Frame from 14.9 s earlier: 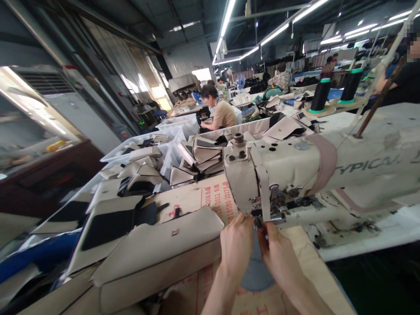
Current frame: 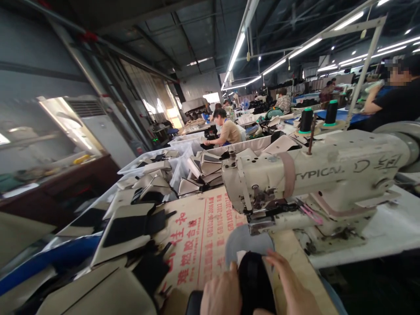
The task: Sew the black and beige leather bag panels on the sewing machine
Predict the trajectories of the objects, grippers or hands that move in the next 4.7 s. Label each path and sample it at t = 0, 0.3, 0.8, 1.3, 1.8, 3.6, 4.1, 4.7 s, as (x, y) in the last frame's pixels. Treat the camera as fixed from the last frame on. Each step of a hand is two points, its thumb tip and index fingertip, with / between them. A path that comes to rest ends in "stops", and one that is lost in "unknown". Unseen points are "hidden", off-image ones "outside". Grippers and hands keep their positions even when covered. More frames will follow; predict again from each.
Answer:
black and beige leather bag with gold buckle: (249, 287) (255, 285) (253, 285) (252, 279) (252, 275) (220, 263) (222, 246) (219, 259)
left hand: (230, 276)/(236, 271) (240, 259)/(245, 247) (256, 253)/(253, 247) (247, 250)/(246, 241) (247, 249)/(254, 242) (241, 220)/(235, 220) unknown
right hand: (264, 303)/(264, 254) (269, 252)/(257, 240) (261, 251)/(252, 241) (255, 248)/(261, 254) (255, 246)/(259, 254) (251, 230)/(241, 236) (252, 222)/(244, 228) (252, 222)/(245, 226)

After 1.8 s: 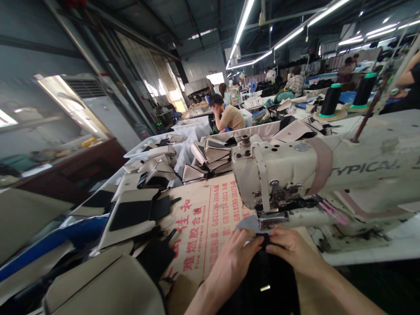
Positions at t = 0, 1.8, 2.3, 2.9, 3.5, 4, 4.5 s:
black and beige leather bag with gold buckle: (264, 282) (226, 264) (228, 244) (225, 262) (208, 258) (209, 250) (210, 255)
left hand: (258, 251)/(266, 243) (250, 216)/(242, 216) unknown
right hand: (267, 249)/(270, 257) (261, 229)/(249, 233) (262, 219)/(252, 224) (262, 220)/(253, 222) (261, 223)/(254, 225) (261, 222)/(254, 221) (261, 222)/(254, 220)

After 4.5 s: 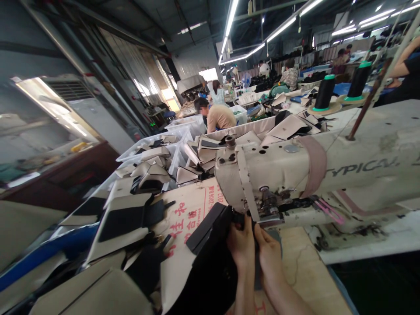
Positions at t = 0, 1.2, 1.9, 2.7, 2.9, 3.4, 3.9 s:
black and beige leather bag with gold buckle: (202, 267) (197, 267) (196, 268) (197, 267) (198, 268) (195, 248) (194, 240)
left hand: (244, 218)/(244, 225) (242, 221)/(242, 229) (241, 218)/(242, 226) (241, 220)/(242, 228) (242, 219)/(242, 228) (241, 215)/(241, 221) (239, 212)/(241, 216)

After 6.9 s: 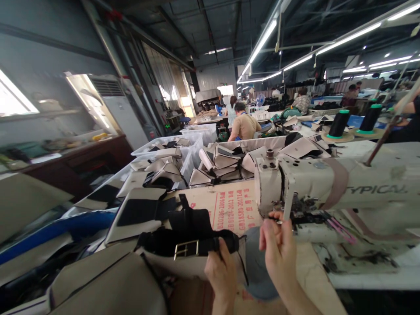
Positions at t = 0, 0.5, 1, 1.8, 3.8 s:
black and beige leather bag with gold buckle: (187, 249) (197, 243) (210, 266) (205, 273) outside
left hand: (222, 245)/(222, 244) (226, 223)/(226, 226) (225, 269)/(227, 263) (236, 279)/(238, 278) unknown
right hand: (267, 233)/(269, 221) (270, 249)/(270, 244) (262, 284)/(254, 271) (279, 290)/(272, 292) (319, 314)/(300, 280)

